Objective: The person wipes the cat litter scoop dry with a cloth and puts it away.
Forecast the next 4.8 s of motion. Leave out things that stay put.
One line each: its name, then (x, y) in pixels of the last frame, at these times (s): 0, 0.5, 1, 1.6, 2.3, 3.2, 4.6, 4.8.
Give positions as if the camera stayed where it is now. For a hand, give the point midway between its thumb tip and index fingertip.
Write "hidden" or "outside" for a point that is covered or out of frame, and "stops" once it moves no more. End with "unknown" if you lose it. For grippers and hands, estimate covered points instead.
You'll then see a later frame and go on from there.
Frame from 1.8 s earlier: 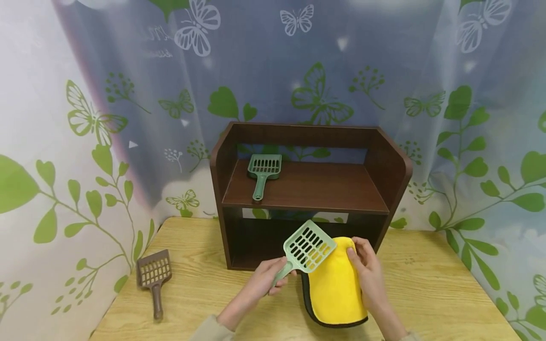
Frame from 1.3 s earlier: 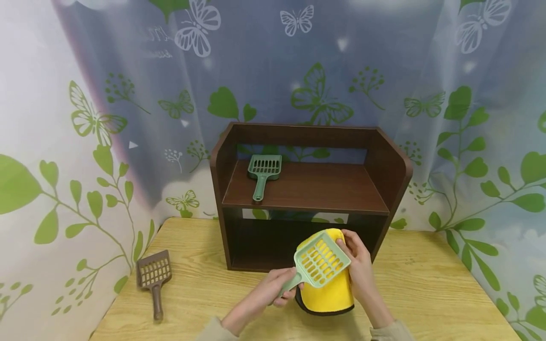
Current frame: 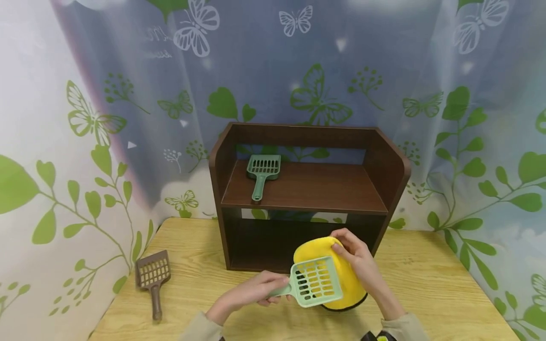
light green litter scoop: (311, 284) (316, 293) (307, 284) (303, 260) (299, 251) (302, 248) (302, 235) (308, 217)
yellow cloth with black edging: (335, 274) (321, 280) (337, 282) (326, 282) (323, 278) (316, 300) (333, 282) (334, 282)
left hand: (292, 280) (291, 287) (287, 277) (288, 264) (288, 263) (292, 261) (286, 245) (291, 228)
right hand: (327, 239) (302, 261) (321, 247) (334, 240) (336, 243) (319, 258) (343, 242) (343, 242)

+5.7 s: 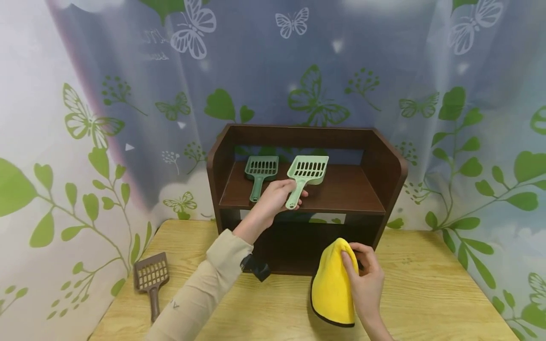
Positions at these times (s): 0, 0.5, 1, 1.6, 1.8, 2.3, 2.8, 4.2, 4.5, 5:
brown litter scoop: (151, 278) (151, 278) (151, 278) (151, 278) (151, 278) (151, 278) (151, 278) (150, 279) (149, 280) (176, 271)
yellow cloth with black edging: (334, 285) (335, 287) (334, 289) (331, 289) (330, 288) (328, 282) (322, 281) (318, 280) (321, 281) (323, 281)
left hand: (299, 183) (303, 181) (305, 183) (297, 178) (287, 176) (217, 186) (165, 223) (164, 285) (163, 285) (173, 284)
right hand: (342, 245) (342, 246) (340, 248) (338, 249) (337, 247) (336, 242) (331, 241) stops

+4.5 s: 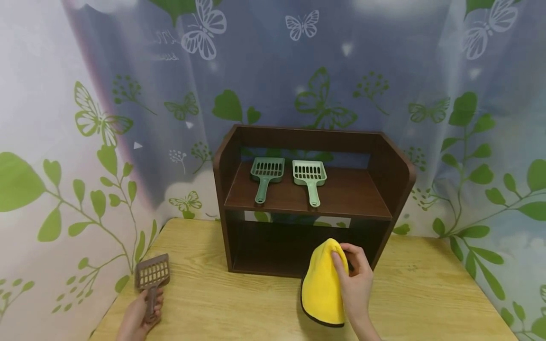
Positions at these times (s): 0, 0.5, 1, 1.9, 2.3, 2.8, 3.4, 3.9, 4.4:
brown litter scoop: (153, 278) (179, 270) (202, 274) (267, 271) (286, 266) (291, 265) (295, 265) (302, 264) (300, 258)
yellow cloth with black edging: (324, 285) (327, 286) (328, 287) (333, 276) (322, 276) (317, 270) (328, 261) (328, 276) (328, 287)
left hand: (166, 283) (176, 283) (192, 286) (252, 278) (270, 274) (281, 271) (291, 272) (291, 270) (288, 265)
right hand: (333, 244) (335, 246) (336, 246) (340, 237) (316, 242) (291, 257) (297, 256) (315, 247) (325, 256)

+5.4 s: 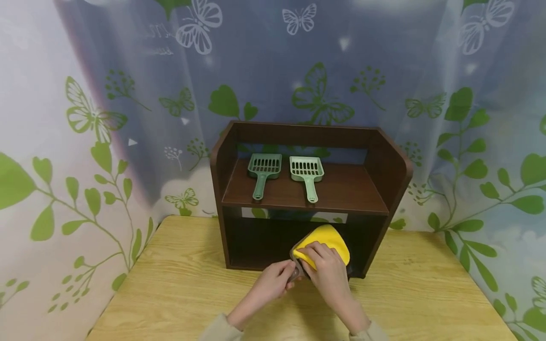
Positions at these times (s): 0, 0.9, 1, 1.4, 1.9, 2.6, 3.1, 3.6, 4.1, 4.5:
brown litter scoop: (299, 260) (299, 259) (298, 260) (297, 250) (307, 250) (316, 267) (305, 252) (312, 266) (310, 281) (312, 286)
yellow cloth with black edging: (328, 246) (323, 256) (325, 263) (341, 281) (331, 285) (329, 276) (329, 286) (336, 283) (333, 274) (321, 272)
left hand: (297, 265) (287, 261) (286, 262) (282, 258) (291, 256) (296, 269) (289, 258) (292, 268) (287, 277) (282, 279)
right hand: (299, 252) (319, 258) (322, 256) (341, 243) (342, 242) (331, 229) (335, 241) (334, 240) (323, 244) (305, 252)

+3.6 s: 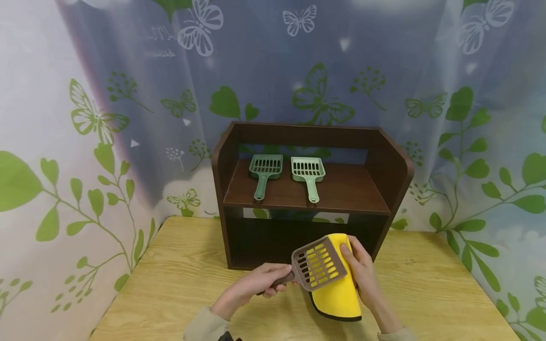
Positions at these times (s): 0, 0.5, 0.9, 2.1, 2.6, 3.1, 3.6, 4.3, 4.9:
brown litter scoop: (313, 266) (311, 281) (314, 286) (308, 270) (305, 258) (304, 253) (306, 240) (310, 249) (311, 253)
yellow cloth with black edging: (338, 283) (335, 274) (323, 272) (328, 274) (324, 283) (331, 270) (304, 286) (325, 287) (342, 277)
left hand: (293, 268) (289, 277) (284, 279) (282, 269) (285, 262) (291, 262) (294, 253) (297, 261) (296, 260)
right hand: (336, 240) (324, 244) (307, 252) (334, 238) (338, 246) (342, 244) (312, 263) (343, 245) (358, 242)

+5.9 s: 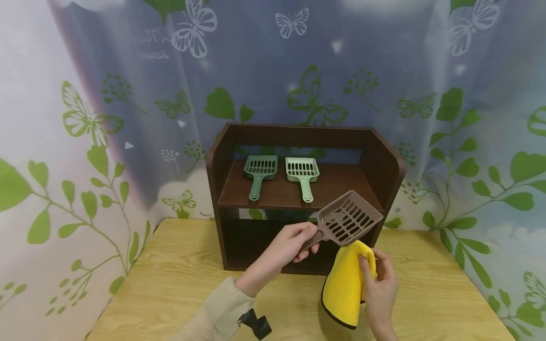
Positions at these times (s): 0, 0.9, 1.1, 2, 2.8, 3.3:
brown litter scoop: (344, 221) (347, 173) stops
yellow cloth with black edging: (345, 285) (351, 289) (354, 289) (359, 292) (370, 287) (386, 299)
left hand: (316, 231) (344, 183) (349, 185) (354, 193) (343, 178) (323, 184)
right hand: (359, 248) (366, 251) (368, 252) (374, 255) (383, 251) (389, 255)

